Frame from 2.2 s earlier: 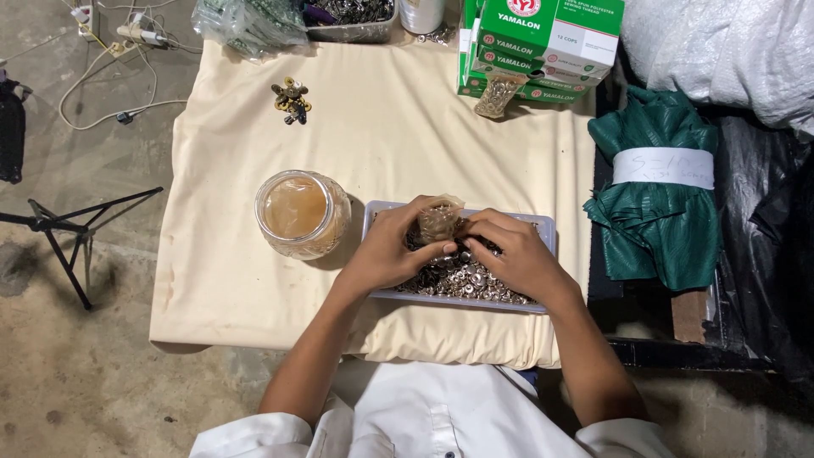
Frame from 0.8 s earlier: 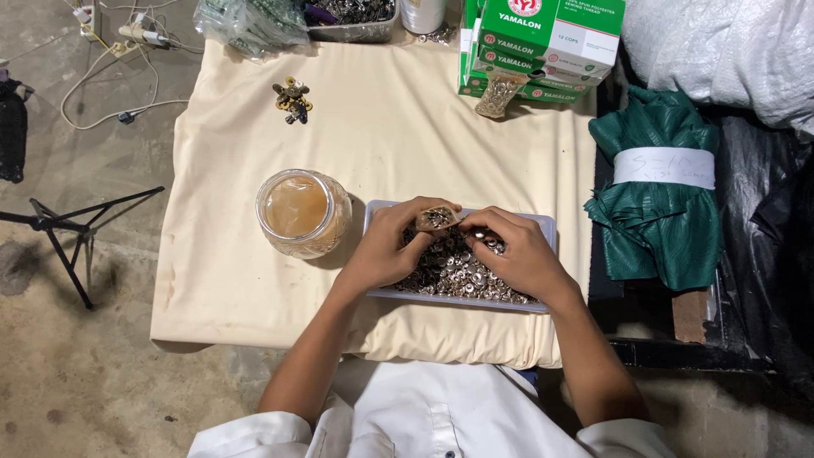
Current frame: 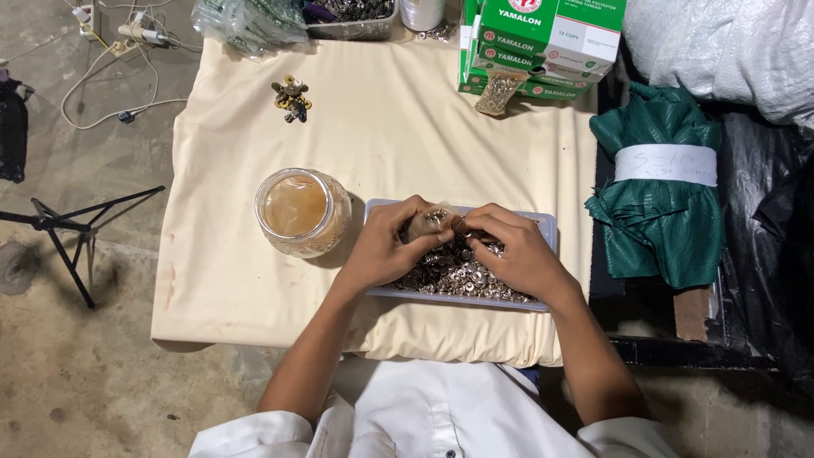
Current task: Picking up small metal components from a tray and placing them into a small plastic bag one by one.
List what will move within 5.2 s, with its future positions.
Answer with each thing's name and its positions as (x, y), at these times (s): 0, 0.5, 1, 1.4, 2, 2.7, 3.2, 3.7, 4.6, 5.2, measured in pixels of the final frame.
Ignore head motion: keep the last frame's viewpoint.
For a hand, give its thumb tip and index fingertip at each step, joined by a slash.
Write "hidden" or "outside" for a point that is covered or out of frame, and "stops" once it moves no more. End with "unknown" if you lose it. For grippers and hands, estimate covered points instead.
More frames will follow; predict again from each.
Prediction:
small clear plastic bag of metal parts: (431, 224) (432, 224) (432, 229) (433, 228) (429, 224) (431, 225) (439, 236) (438, 247) (432, 214) (435, 219)
left hand: (449, 234)/(443, 224) (444, 234)/(453, 217) (447, 239)/(454, 225) (451, 238)/(458, 220) (445, 230)/(459, 215) (447, 236)/(454, 213) (460, 250)/(457, 240) (463, 266)/(452, 255) (447, 237)/(451, 196) (438, 233)/(444, 208)
right hand: (476, 242)/(459, 226) (474, 242)/(458, 227) (476, 239)/(458, 227) (477, 238)/(457, 228) (485, 223)/(471, 214) (471, 243)/(457, 219) (480, 230)/(472, 224) (470, 252)/(464, 236) (460, 248)/(450, 232) (453, 262)/(445, 251)

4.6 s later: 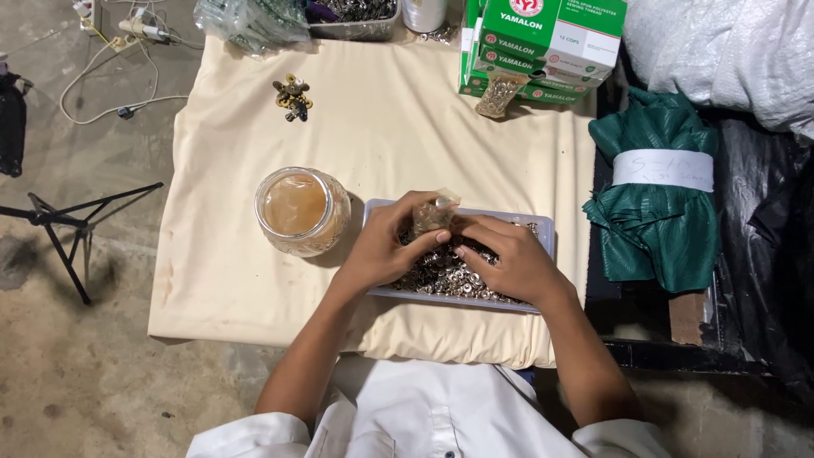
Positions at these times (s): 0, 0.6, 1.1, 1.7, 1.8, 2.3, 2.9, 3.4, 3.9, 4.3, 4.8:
left hand: (447, 238)/(452, 197) (437, 234)/(444, 209) (442, 232)/(448, 216) (441, 227)/(450, 206) (443, 226)/(450, 208) (444, 225)/(450, 193) (447, 236)/(454, 186) (444, 230)/(454, 193) (442, 231)/(447, 199) (447, 237)/(453, 228) (444, 239)/(441, 229)
right hand: (459, 249)/(449, 233) (452, 263)/(444, 252) (464, 243)/(455, 237) (465, 237)/(457, 236) (462, 235)/(457, 231) (477, 230)/(482, 223) (471, 248)/(466, 241) (477, 239)/(462, 228) (476, 240)/(476, 226) (477, 241)/(475, 225) (477, 239)/(470, 222)

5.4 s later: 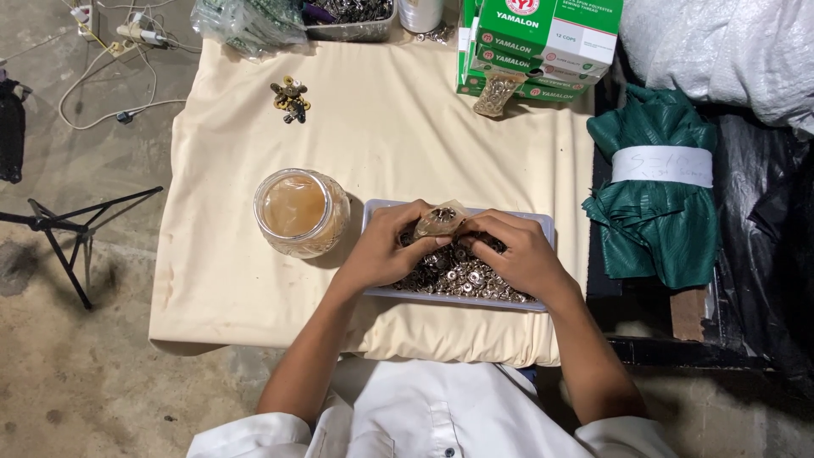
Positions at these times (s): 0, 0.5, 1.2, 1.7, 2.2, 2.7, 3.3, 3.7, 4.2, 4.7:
small clear plastic bag of metal parts: (439, 221) (438, 223) (431, 224) (429, 225) (426, 220) (422, 221) (424, 222) (424, 225) (437, 242) (436, 243)
left hand: (447, 237)/(444, 232) (446, 238)/(439, 230) (446, 242)/(437, 226) (445, 237)/(444, 223) (444, 233)/(448, 212) (443, 230)/(442, 217) (442, 233)/(443, 221) (444, 233)/(444, 220) (459, 261)/(458, 240) (460, 265)/(460, 237)
right hand: (469, 239)/(457, 230) (472, 268)/(468, 241) (466, 246)/(455, 236) (470, 226)/(457, 220) (473, 234)/(458, 212) (472, 244)/(457, 217) (463, 248)/(453, 229) (462, 242)/(452, 238) (469, 241)/(467, 233) (465, 249)/(453, 236)

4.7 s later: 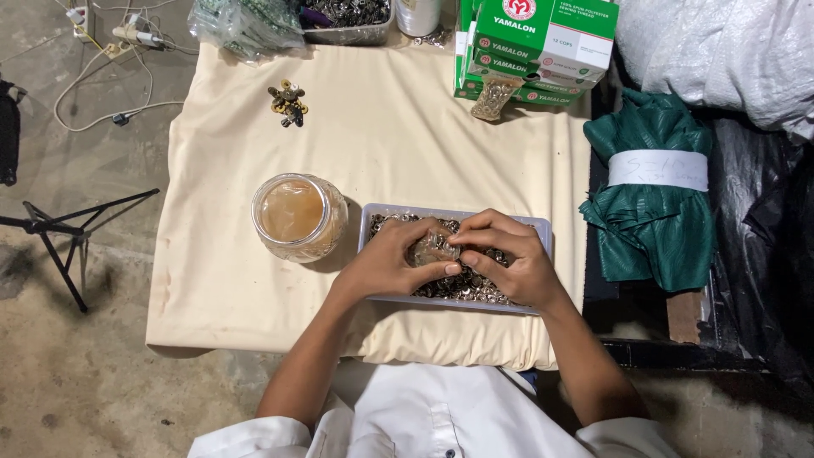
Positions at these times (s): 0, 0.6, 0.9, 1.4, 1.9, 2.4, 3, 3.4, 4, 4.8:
small clear plastic bag of metal parts: (435, 248) (439, 242) (439, 242) (442, 242) (444, 240) (438, 234) (437, 219) (427, 213) (430, 217) (433, 222)
left hand: (459, 270)/(459, 242) (454, 257)/(464, 230) (455, 253)/(471, 223) (454, 256)/(467, 227) (450, 259)/(451, 239) (441, 250)/(440, 236) (442, 240)/(452, 202) (435, 234)/(444, 202) (436, 230)/(451, 211) (439, 236)/(456, 210)
right hand: (464, 254)/(452, 240) (466, 259)/(452, 236) (463, 260)/(451, 236) (462, 257)/(452, 237) (481, 238)/(469, 215) (470, 264)/(466, 242) (468, 256)/(458, 245) (479, 242)/(460, 233) (470, 250)/(455, 228) (465, 260)/(458, 250)

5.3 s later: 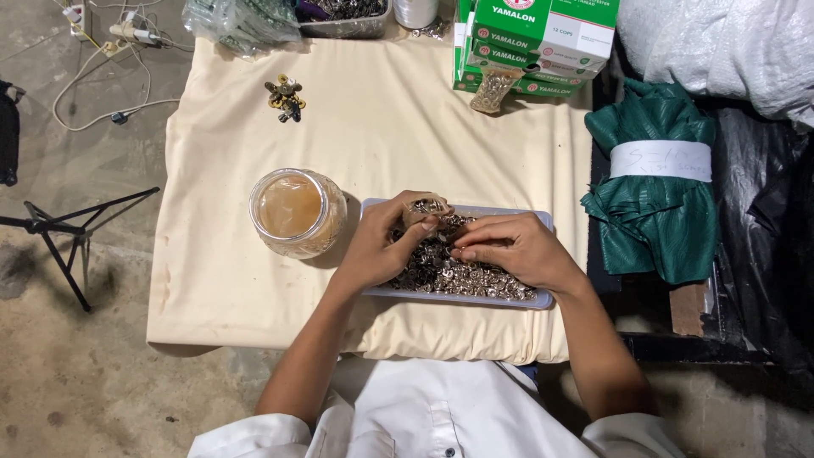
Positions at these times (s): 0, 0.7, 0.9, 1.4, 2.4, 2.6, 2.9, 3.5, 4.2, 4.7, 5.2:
small clear plastic bag of metal parts: (424, 214) (437, 235) (437, 231) (433, 225) (432, 226) (433, 226) (433, 226) (433, 229) (434, 232) (434, 247) (433, 242)
left hand: (433, 223)/(443, 203) (457, 251)/(455, 223) (456, 249)/(453, 222) (451, 239)/(450, 213) (452, 238)/(449, 214) (453, 238)/(451, 213) (452, 239)/(450, 214) (452, 241)/(449, 216) (460, 253)/(455, 217) (452, 263)/(453, 241) (445, 256)/(453, 232)
right hand: (466, 248)/(460, 243) (477, 232)/(474, 221) (473, 225)/(466, 213) (454, 266)/(451, 250) (463, 246)/(455, 235) (466, 240)/(456, 231) (468, 242)/(455, 227) (466, 243)/(459, 233) (466, 245)/(457, 228) (463, 248)/(460, 239) (461, 244)/(456, 231)

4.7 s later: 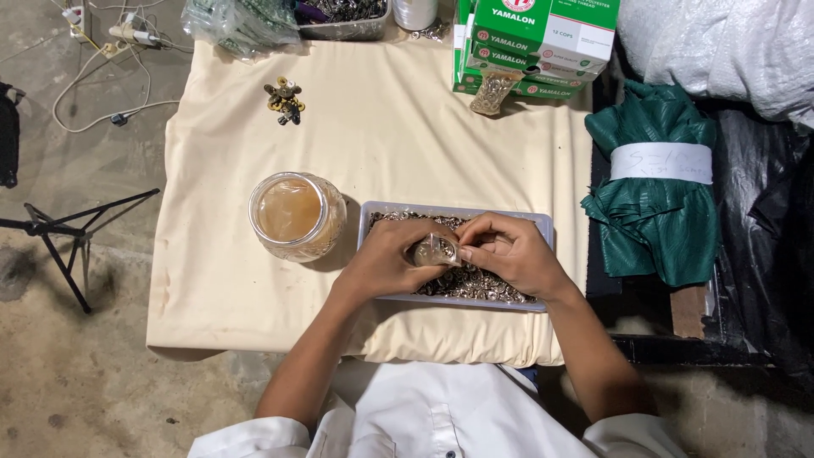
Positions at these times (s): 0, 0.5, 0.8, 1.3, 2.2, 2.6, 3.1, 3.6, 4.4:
small clear plastic bag of metal parts: (435, 251) (434, 246) (435, 252) (439, 253) (443, 243) (444, 243) (444, 242) (443, 242) (434, 215)
left hand: (453, 267)/(454, 245) (446, 260)/(455, 236) (451, 266)/(463, 235) (456, 272)/(450, 248) (448, 255)/(458, 234) (448, 253)/(456, 240) (454, 258)/(461, 242) (455, 257)/(461, 236) (447, 237)/(449, 184)

